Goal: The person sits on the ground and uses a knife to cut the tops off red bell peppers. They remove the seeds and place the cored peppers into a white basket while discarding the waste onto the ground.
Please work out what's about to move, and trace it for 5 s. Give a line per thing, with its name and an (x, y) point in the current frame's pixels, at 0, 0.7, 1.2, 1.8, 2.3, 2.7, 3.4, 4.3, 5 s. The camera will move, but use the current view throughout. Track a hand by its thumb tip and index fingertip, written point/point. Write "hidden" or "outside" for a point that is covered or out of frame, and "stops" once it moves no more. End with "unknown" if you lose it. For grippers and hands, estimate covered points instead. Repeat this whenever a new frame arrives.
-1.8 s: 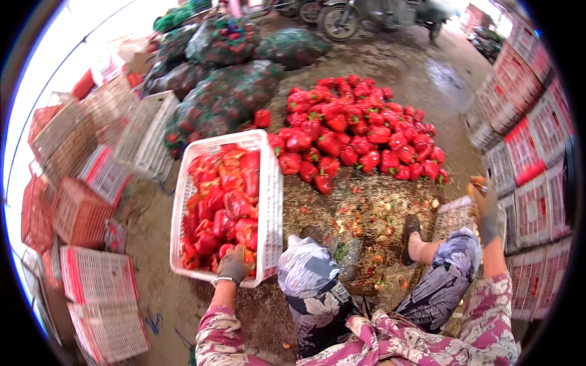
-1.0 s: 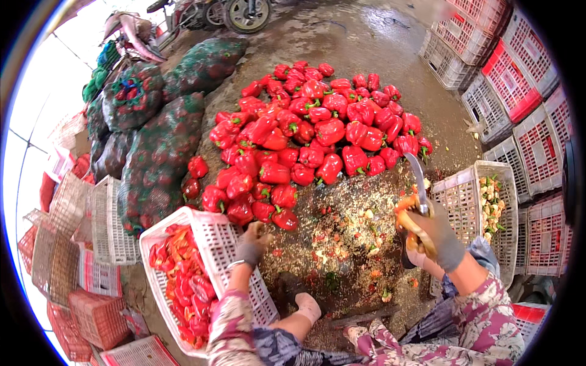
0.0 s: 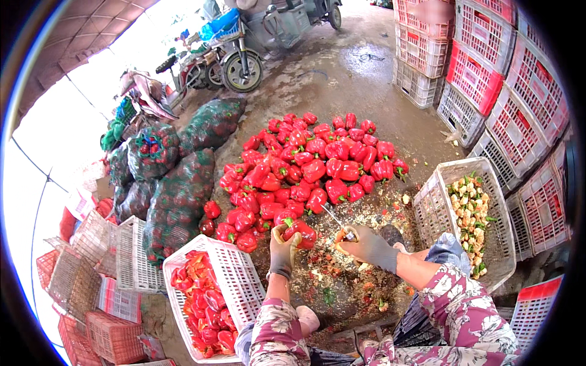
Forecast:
curved knife: (341, 225) (334, 240) (336, 230) (341, 223) (337, 230) (336, 230) (291, 211) (298, 245) (377, 200)
red bell pepper: (300, 234) (306, 236) (303, 242) (331, 253) (335, 252) (322, 255) (242, 254) (285, 281) (311, 265)
left hand: (299, 234)/(287, 225) (305, 246)/(293, 224) (299, 246)/(288, 225) (324, 252)/(319, 232) (327, 253)/(326, 236) (305, 240)/(305, 229) (205, 271)/(201, 268) (285, 246)/(299, 244) (295, 238)/(319, 243)
right hand: (338, 246)/(340, 244) (340, 260)/(337, 259) (334, 250)/(330, 228) (338, 252)/(335, 227) (339, 254)/(334, 234) (335, 254)/(330, 228) (268, 237)/(267, 211) (295, 251)/(283, 242) (355, 216)/(355, 201)

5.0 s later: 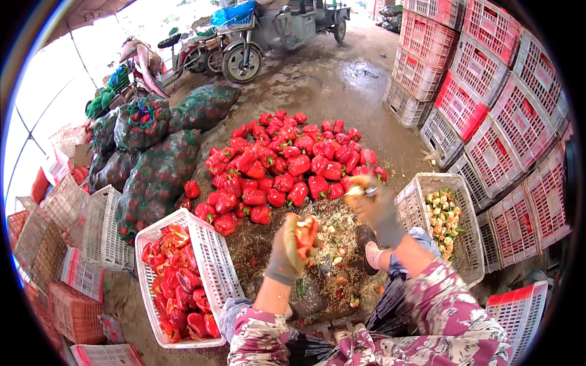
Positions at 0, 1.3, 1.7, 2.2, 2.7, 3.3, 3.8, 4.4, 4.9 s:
curved knife: (370, 186) (367, 188) (351, 190) (338, 212) (326, 223) (333, 214) (343, 200) (300, 174) (282, 216)
red bell pepper: hidden (295, 237) (344, 209) (320, 210) (316, 211) (318, 222) (329, 229) (260, 237) (274, 242)
left hand: (290, 212)/(311, 221) (302, 239)/(287, 237) (342, 229)/(336, 198) (320, 218)/(301, 199) (313, 216)/(298, 208) (309, 220)/(300, 214) (306, 217)/(305, 214) (241, 227)/(245, 228) (264, 226)/(278, 218)
right hand: (349, 198)/(350, 184) (358, 208)/(356, 205) (344, 209)/(335, 207) (336, 233)/(332, 217) (329, 242)/(327, 236) (330, 233)/(327, 214) (336, 230)/(327, 218) (277, 205)/(276, 189) (292, 237)/(286, 210)

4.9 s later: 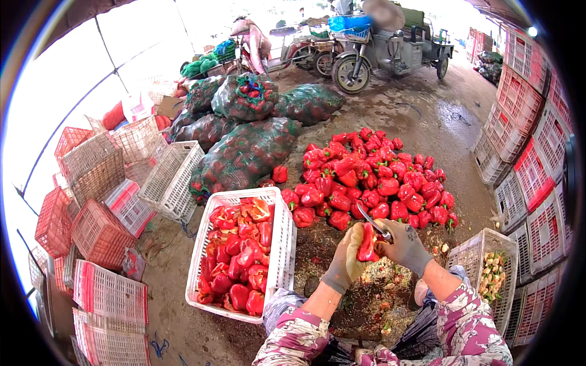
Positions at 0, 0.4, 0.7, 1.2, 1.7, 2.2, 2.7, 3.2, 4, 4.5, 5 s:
curved knife: (375, 225) (399, 229) (428, 220) (500, 230) (450, 213) (449, 220) (423, 244) (406, 244) (407, 264) (413, 237) (417, 224)
red bell pepper: (367, 243) (393, 254) (403, 257) (300, 221) hidden hidden hidden hidden hidden hidden hidden
large red bell pepper: (341, 201) (341, 201) (341, 201) (341, 201) (341, 201) (338, 204) (380, 210) (397, 226) (396, 229) (409, 258) (403, 246)
left hand: (358, 228)/(370, 226) (401, 251)/(399, 238) (406, 253)/(407, 243) (312, 213)/(300, 206) (327, 214)/(314, 209) (340, 204)/(325, 203) (384, 217)/(368, 201) (397, 237)/(384, 211) (389, 236)/(377, 213) (402, 268)/(401, 242) (398, 242)/(392, 226)
right hand: (376, 246)/(379, 221) (393, 251)/(397, 235) (415, 244)/(415, 237) (495, 245)/(503, 233) (436, 229)/(433, 226) (434, 234)/(432, 233) (417, 248)/(415, 246) (406, 261)/(400, 257) (412, 274)/(410, 273) (410, 267)/(401, 236) (406, 245)/(407, 226)

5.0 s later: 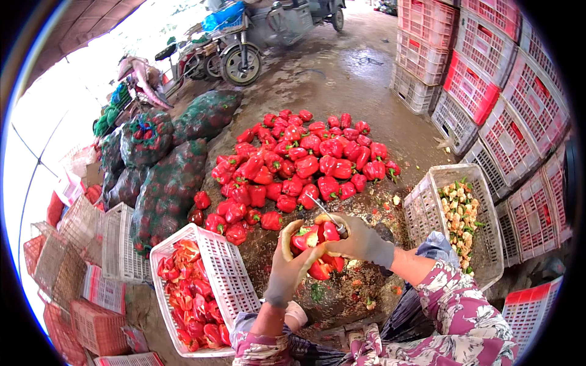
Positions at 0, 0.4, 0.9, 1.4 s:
curved knife: (329, 216) (327, 256) (201, 204) (260, 247)
large red bell pepper: (318, 249) (287, 250) (236, 265) (285, 280)
left hand: (313, 244)/(303, 227) (267, 226)/(271, 227) (212, 251)/(227, 242) (273, 253)/(275, 241)
right hand: (323, 245)/(318, 221) (309, 266)/(298, 238) (194, 243)/(193, 206) (283, 266)/(274, 243)

